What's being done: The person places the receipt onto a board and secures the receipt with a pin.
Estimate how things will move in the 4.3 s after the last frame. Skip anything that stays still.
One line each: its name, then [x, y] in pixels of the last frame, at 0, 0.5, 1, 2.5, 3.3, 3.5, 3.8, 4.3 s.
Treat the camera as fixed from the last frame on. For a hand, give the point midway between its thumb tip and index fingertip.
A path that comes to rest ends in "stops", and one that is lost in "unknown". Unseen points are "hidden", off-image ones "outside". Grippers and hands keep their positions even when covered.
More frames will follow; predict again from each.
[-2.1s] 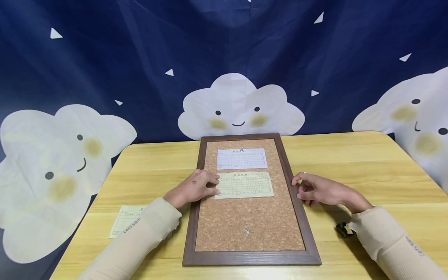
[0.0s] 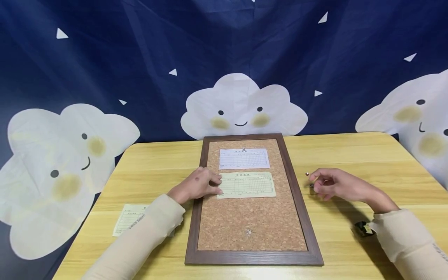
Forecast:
right hand: [312, 186] [317, 185] [316, 185] [311, 188] [312, 185] [312, 184] [309, 180] [304, 180]

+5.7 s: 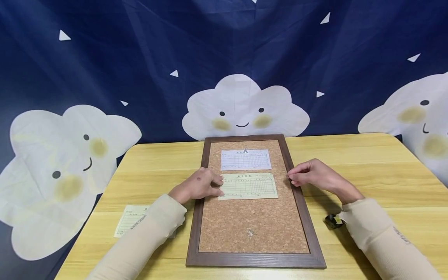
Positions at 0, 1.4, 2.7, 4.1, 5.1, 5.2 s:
small metal pushpin: [289, 177] [281, 168] [268, 162] [250, 171] [246, 172] [246, 172]
right hand: [290, 178] [281, 170] [268, 165] [250, 172] [245, 172] [245, 172]

